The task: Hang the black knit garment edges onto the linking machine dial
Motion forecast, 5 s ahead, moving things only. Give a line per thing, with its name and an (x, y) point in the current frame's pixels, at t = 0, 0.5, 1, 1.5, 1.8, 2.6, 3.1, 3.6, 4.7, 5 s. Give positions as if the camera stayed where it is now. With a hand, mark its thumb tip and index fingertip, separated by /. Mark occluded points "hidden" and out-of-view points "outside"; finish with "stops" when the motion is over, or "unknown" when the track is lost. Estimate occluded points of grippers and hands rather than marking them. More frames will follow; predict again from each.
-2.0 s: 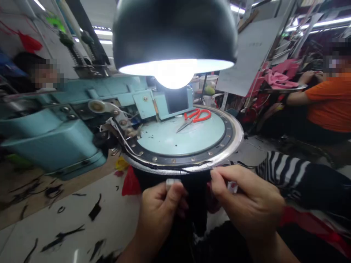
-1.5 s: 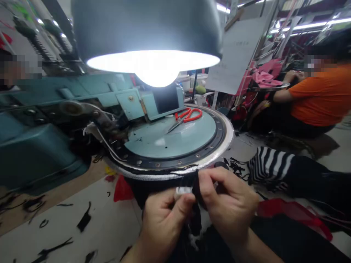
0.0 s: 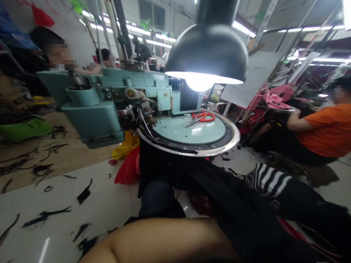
white thread snips: hidden (209, 211) (206, 202) (189, 167) (184, 162) (180, 166) (192, 161) (199, 160) (211, 168) (208, 135)
black knit garment panel: hidden (206, 181) (198, 177) (200, 180) (211, 180) (204, 177) (212, 170) (216, 169) (210, 165) (204, 172)

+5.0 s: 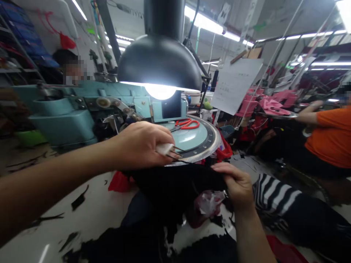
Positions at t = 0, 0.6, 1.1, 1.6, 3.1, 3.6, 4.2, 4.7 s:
white thread snips: (167, 150) (181, 145) (181, 145) (183, 144) (189, 144) (194, 143) (203, 140) (208, 137)
black knit garment panel: (175, 188) (184, 185) (182, 186) (184, 184) (196, 180) (201, 180) (205, 177) (209, 173)
left hand: (178, 167)/(169, 160) (187, 163)/(181, 160) (186, 160)/(181, 160) (186, 159)/(183, 159) (193, 157)/(190, 157) (198, 155)/(194, 155) (209, 151)/(202, 149) (213, 147)/(206, 145)
right hand: (217, 176)/(209, 176) (204, 168)/(205, 165) (204, 167)/(204, 166) (208, 165)/(208, 165) (214, 161)/(214, 159) (217, 156)/(216, 155) (219, 151)/(218, 150) (221, 147)/(220, 146)

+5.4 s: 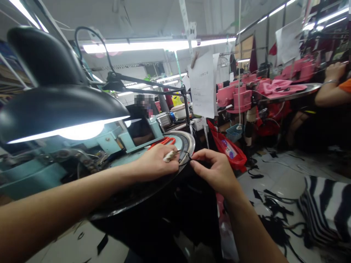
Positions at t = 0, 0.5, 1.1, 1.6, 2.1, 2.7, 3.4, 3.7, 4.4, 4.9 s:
white thread snips: (171, 156) (177, 151) (175, 150) (175, 150) (177, 149) (178, 148) (182, 142) (182, 141) (185, 135) (186, 134)
black knit garment panel: (178, 212) (184, 201) (186, 189) (190, 191) (192, 186) (194, 184) (195, 181) (196, 181) (195, 181) (167, 199)
left hand: (179, 165)/(172, 165) (184, 160)/(177, 161) (184, 158)/(177, 159) (186, 158)/(179, 159) (187, 157)/(178, 157) (188, 156)/(179, 156) (190, 150)/(181, 152) (190, 148)/(182, 151) (191, 143)/(184, 147) (193, 136)/(188, 141)
right hand: (191, 162)/(190, 160) (195, 165)/(197, 164) (197, 157)/(198, 154) (195, 159)/(193, 157) (196, 153)/(195, 152) (196, 154)/(194, 153) (197, 146)/(195, 145) (196, 146)/(194, 147) (196, 140)/(195, 141) unknown

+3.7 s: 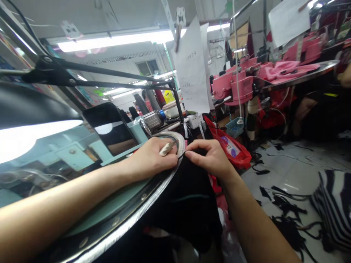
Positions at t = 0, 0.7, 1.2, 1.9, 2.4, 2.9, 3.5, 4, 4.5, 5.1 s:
white thread snips: (166, 149) (171, 140) (174, 137) outside outside outside hidden hidden outside outside
black knit garment panel: (189, 201) (188, 199) (155, 224) outside stops
left hand: (177, 158)/(167, 162) (179, 150)/(170, 156) (183, 140)/(176, 146) outside outside outside unknown
right hand: (186, 154)/(184, 154) (187, 144)/(186, 145) unknown

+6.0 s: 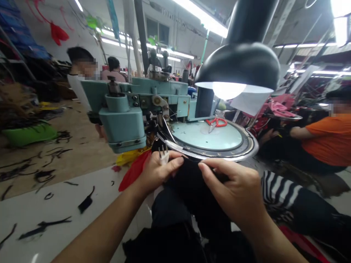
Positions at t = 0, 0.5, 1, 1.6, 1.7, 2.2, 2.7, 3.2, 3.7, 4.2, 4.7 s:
white thread snips: (163, 156) (160, 152) (158, 153) (155, 154) (156, 153) (159, 152) (178, 157) (191, 163) (194, 167) (207, 165) (225, 171)
black knit garment panel: (192, 196) (188, 184) (184, 186) (182, 186) (182, 186) (184, 181) (192, 186) (207, 188) (222, 182) (232, 176) (243, 175)
left hand: (185, 160)/(184, 162) (182, 154)/(178, 163) unknown
right hand: (204, 167)/(200, 167) (207, 160)/(204, 158) (206, 171)/(204, 167) (198, 168)/(194, 165) (199, 168)/(195, 165) (202, 163)/(199, 162) (206, 162)/(209, 166) (218, 163)/(219, 166) (248, 176)/(245, 174) (248, 162)/(245, 168) (252, 160)/(249, 161)

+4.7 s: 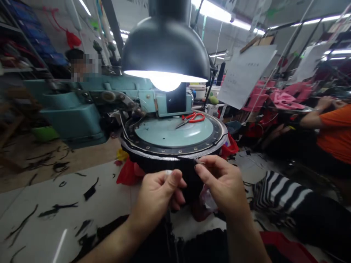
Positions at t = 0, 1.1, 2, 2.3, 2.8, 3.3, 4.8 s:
white thread snips: (168, 173) (187, 166) (176, 166) (182, 171) (181, 170) (185, 170) (104, 160)
black knit garment panel: (188, 179) (206, 178) (197, 181) (201, 179) (204, 177) (205, 178) (169, 182)
left hand: (184, 164)/(184, 182) (204, 159)/(200, 176) (193, 164)/(190, 178) (197, 160)/(195, 176) (196, 160)/(196, 177) (198, 163)/(197, 178) (116, 149)/(119, 158)
right hand: (201, 163)/(201, 163) (218, 157)/(216, 156) (211, 163)/(211, 160) (211, 158)/(210, 158) (218, 165)/(219, 166) (215, 159)/(214, 157) unknown

